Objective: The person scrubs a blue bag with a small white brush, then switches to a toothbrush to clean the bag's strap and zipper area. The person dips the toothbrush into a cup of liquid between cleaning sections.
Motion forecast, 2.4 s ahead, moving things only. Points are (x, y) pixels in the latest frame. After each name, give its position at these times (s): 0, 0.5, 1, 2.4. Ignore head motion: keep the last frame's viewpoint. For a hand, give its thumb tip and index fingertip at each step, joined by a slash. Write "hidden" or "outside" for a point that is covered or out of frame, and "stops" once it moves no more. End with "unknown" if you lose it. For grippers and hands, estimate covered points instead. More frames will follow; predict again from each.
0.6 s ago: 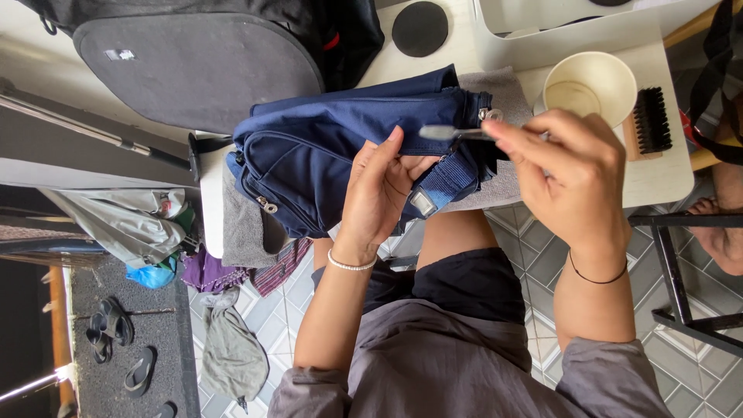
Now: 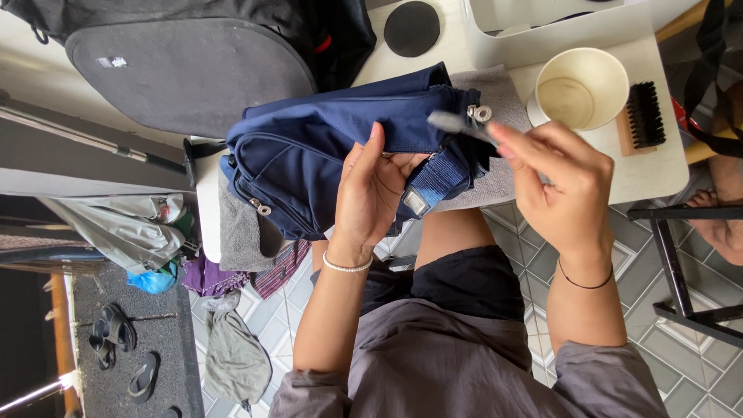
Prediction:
gray toothbrush: (476, 132) (486, 127) (479, 165) (505, 150)
left hand: (377, 126)/(404, 131) (365, 121)/(418, 118) (355, 115)/(402, 111) (469, 165)/(432, 163)
right hand: (510, 145)/(486, 132) (502, 159)/(495, 134) (500, 195)/(489, 167) (492, 185)/(495, 170)

